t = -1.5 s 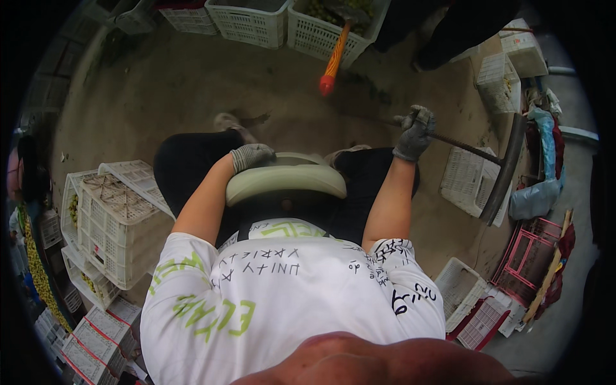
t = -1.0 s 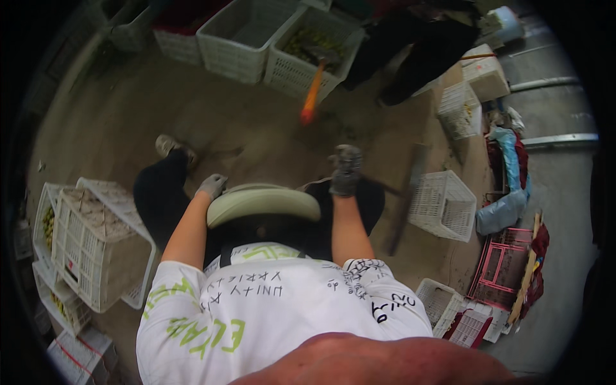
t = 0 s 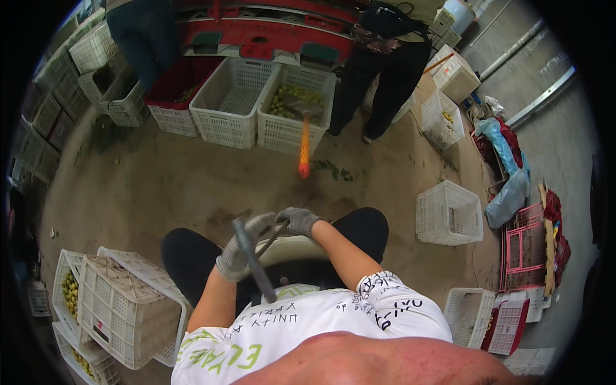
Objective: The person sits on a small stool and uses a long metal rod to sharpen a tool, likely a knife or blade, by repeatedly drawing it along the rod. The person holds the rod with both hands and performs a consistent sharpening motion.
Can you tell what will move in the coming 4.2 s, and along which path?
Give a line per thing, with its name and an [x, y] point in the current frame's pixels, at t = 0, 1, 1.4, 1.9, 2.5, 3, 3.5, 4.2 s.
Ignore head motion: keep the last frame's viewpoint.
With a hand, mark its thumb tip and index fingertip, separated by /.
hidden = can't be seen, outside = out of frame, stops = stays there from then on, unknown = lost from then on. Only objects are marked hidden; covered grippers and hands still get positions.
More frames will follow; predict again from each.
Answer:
metal hook rod with T-handle: [274, 236] [367, 240] [364, 239] [364, 244] [365, 252] [366, 250] [377, 244] [406, 226]
orange-handled tool with cloth-wrapped head: [305, 138] [316, 134] [317, 145] [317, 147] [309, 147] [305, 147] [300, 146] [305, 152]
left hand: [245, 238]/[264, 219] [309, 148]/[309, 154] [301, 171]/[300, 175] [300, 187]/[301, 178] [293, 202]/[291, 183] [290, 183]/[289, 183] [285, 179]/[285, 183] [278, 196]/[291, 206]
right hand: [280, 230]/[277, 221] [354, 227]/[355, 226] [353, 224]/[354, 227] [351, 225]/[354, 228] [351, 226]/[354, 231] [352, 226]/[354, 230] [360, 220]/[360, 222] [382, 206]/[381, 208]

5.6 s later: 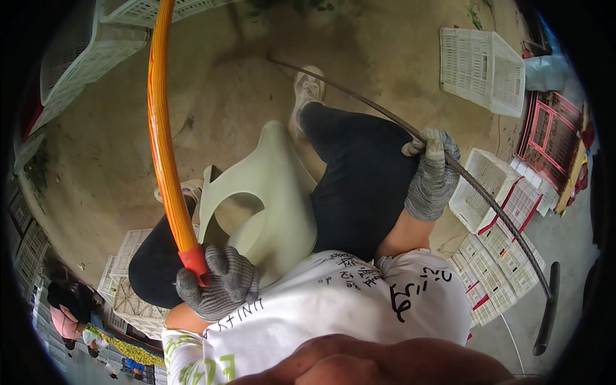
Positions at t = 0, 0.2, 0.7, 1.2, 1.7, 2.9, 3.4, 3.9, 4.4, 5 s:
metal hook rod with T-handle: [438, 151] [437, 155] [443, 121] [401, 149] [459, 96] [391, 137] [395, 102] [336, 234] [245, 265] [260, 299]
orange-handled tool with cloth-wrapped head: [158, 101] [158, 101] [170, 107] [174, 86] [156, 53] stops
left hand: [177, 274]/[216, 268] [176, 275]/[216, 268] [185, 259]/[223, 251] [185, 246]/[217, 248] [329, 327]/[342, 304] [207, 197]/[221, 181] [249, 217]/[253, 197] [218, 178]/[222, 164] [216, 169]/[215, 152] [209, 177]/[217, 165]
right hand: [432, 139]/[425, 131] [430, 141]/[421, 133] [435, 103]/[422, 100] [329, 117]/[332, 111] [464, 58]/[394, 60] [445, 155]/[377, 140] [370, 70]/[331, 74] [295, 226]/[290, 212] [229, 267]/[230, 262] [272, 318]/[262, 283]

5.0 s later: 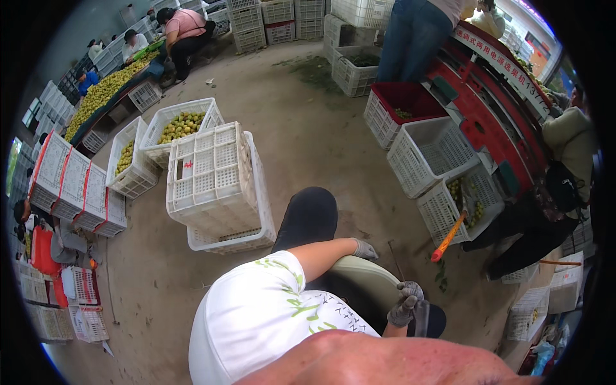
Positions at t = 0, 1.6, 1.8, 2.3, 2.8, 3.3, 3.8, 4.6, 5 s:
left hand: [377, 258]/[376, 261] [358, 253]/[353, 251] [358, 253]/[353, 251] [358, 254]/[353, 253] [359, 255]/[354, 254] [357, 258]/[358, 256] [381, 274]/[382, 269] [393, 299]/[391, 289] [389, 298]/[389, 283]
right hand: [413, 300]/[401, 295] [393, 279]/[397, 276] [393, 279]/[397, 277] [392, 279]/[395, 276] [394, 279]/[397, 276] [403, 282]/[404, 275] [402, 284]/[407, 278] [412, 286]/[414, 283] [409, 287]/[413, 281]

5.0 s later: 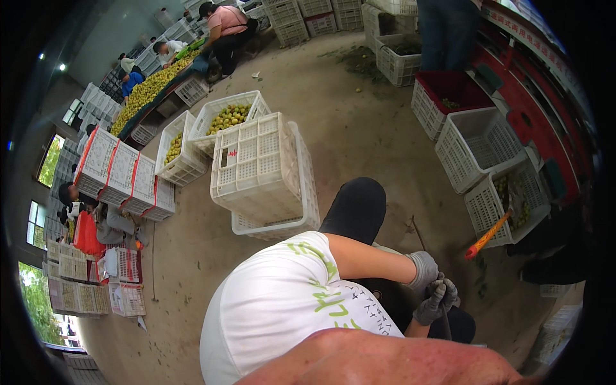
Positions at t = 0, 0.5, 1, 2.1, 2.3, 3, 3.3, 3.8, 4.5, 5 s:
metal hook rod with T-handle: [439, 292] [440, 298] [430, 298] [427, 295] [426, 279] [432, 290] [443, 276] [424, 285] [410, 294] [483, 302]
left hand: [421, 297]/[423, 281] [423, 283]/[427, 277] [420, 281]/[427, 273] [419, 275]/[427, 273] [414, 266]/[418, 264] [429, 261]/[433, 264] [435, 257]/[441, 260] [429, 280]/[430, 277] [423, 285]/[435, 282] [427, 294]/[435, 286]
right hand: [442, 288]/[446, 281] [441, 288]/[446, 281] [429, 276]/[431, 273] [426, 274]/[433, 271] [424, 265]/[430, 264] [426, 269]/[433, 263] [437, 264]/[443, 258] [417, 274]/[424, 270] [409, 286]/[417, 281] [503, 308]/[498, 301]

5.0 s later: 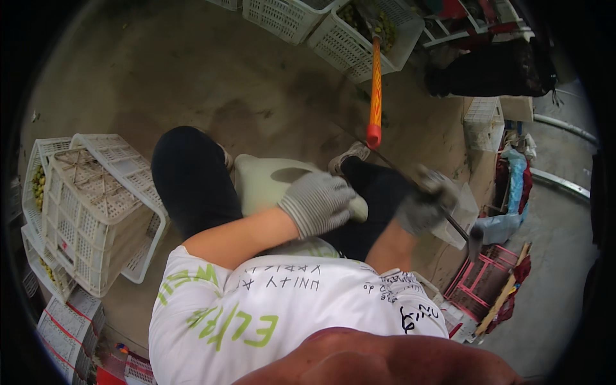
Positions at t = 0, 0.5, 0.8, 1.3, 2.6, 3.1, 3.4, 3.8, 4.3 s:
metal hook rod with T-handle: [424, 193] [427, 145] [431, 155] [422, 207] [399, 241] [399, 243] [404, 238] [402, 237] [369, 228]
orange-handled tool with cloth-wrapped head: [376, 82] [376, 82] [376, 82] [378, 77] [389, 90] [395, 91] [407, 83] [405, 97] [415, 103]
left hand: [347, 212]/[350, 196] [328, 192]/[331, 183] [328, 190]/[334, 183] [358, 110]/[357, 115] [320, 136]/[320, 122] [322, 103]/[330, 104] [328, 95]/[338, 97] [331, 113]/[329, 113] [286, 186]/[287, 161]
right hand: [453, 195]/[441, 185] [517, 188]/[509, 159] [507, 197]/[499, 169] [455, 235]/[434, 215] [394, 243]/[383, 230] [393, 247]/[383, 232] [397, 239]/[388, 226] [393, 237]/[385, 224] [364, 209]/[356, 204]

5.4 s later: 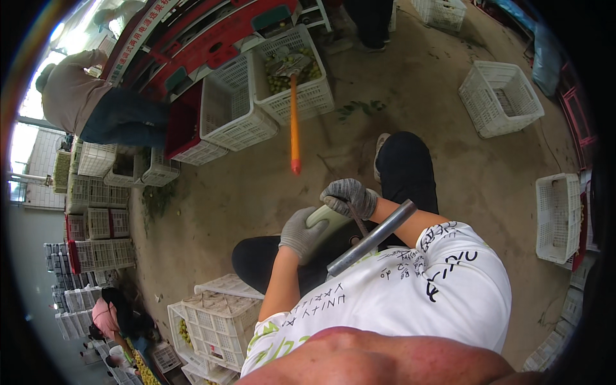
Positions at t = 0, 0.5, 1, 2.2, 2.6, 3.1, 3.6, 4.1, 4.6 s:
metal hook rod with T-handle: [353, 212] [354, 211] [355, 213] [353, 212] [353, 212] [353, 211] [394, 199] [402, 199] [494, 173]
left hand: [326, 224]/[318, 213] [334, 219]/[327, 209] [334, 214]/[326, 209] [330, 209]/[325, 207] [328, 209]/[322, 206] [325, 206]/[321, 200] [398, 255]/[403, 213] [400, 228]/[400, 206] [355, 205]/[352, 194]
right hand: [327, 202]/[325, 198] [326, 202]/[325, 198] [327, 203]/[324, 198] [327, 202]/[325, 199] [327, 203]/[324, 199] [328, 200]/[326, 195] [358, 206]/[357, 193] [440, 202]/[425, 205] [507, 183]/[507, 167]

